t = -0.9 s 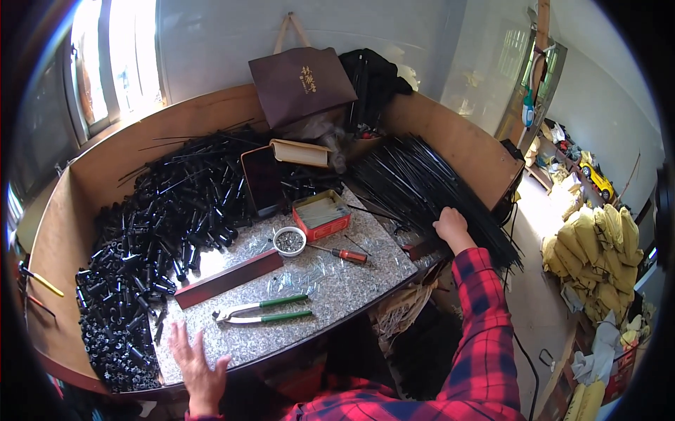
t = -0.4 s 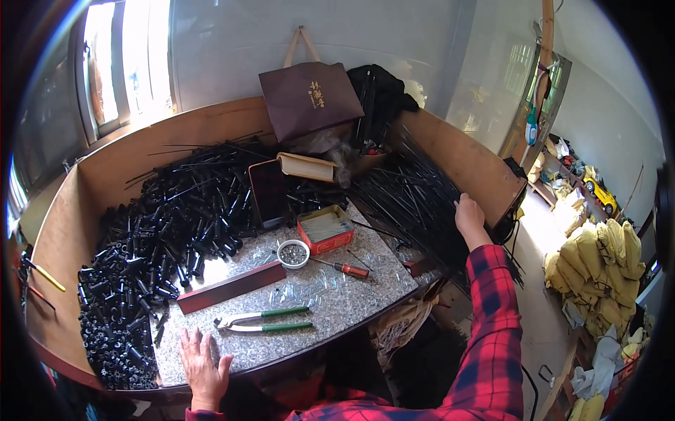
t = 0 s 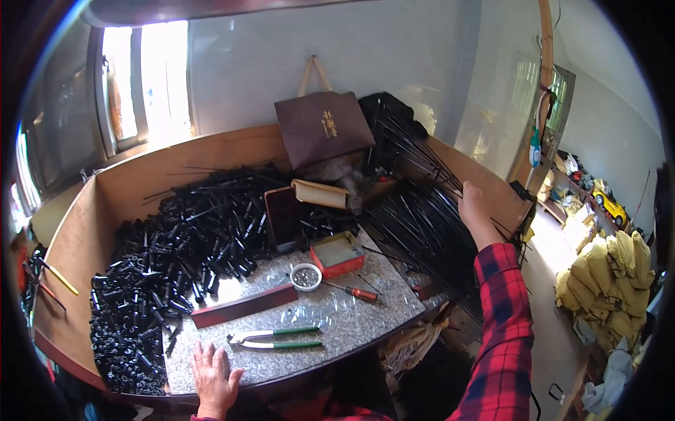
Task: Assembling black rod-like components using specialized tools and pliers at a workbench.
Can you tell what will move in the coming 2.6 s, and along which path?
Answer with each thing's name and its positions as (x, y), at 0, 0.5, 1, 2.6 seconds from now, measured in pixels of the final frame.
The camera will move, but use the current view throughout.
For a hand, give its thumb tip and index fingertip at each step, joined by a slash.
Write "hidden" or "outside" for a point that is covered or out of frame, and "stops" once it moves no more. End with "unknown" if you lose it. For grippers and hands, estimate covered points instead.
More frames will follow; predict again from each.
bunch of thin black rods: (435, 166) (388, 136) (223, 194) (161, 280)
left hand: (242, 372)/(220, 353) (242, 368)/(219, 348) (219, 324)/(159, 276) (114, 287)/(102, 283)
right hand: (454, 193)/(463, 195) (434, 152)/(438, 152) (308, 210)/(325, 206) (232, 289)/(250, 267)

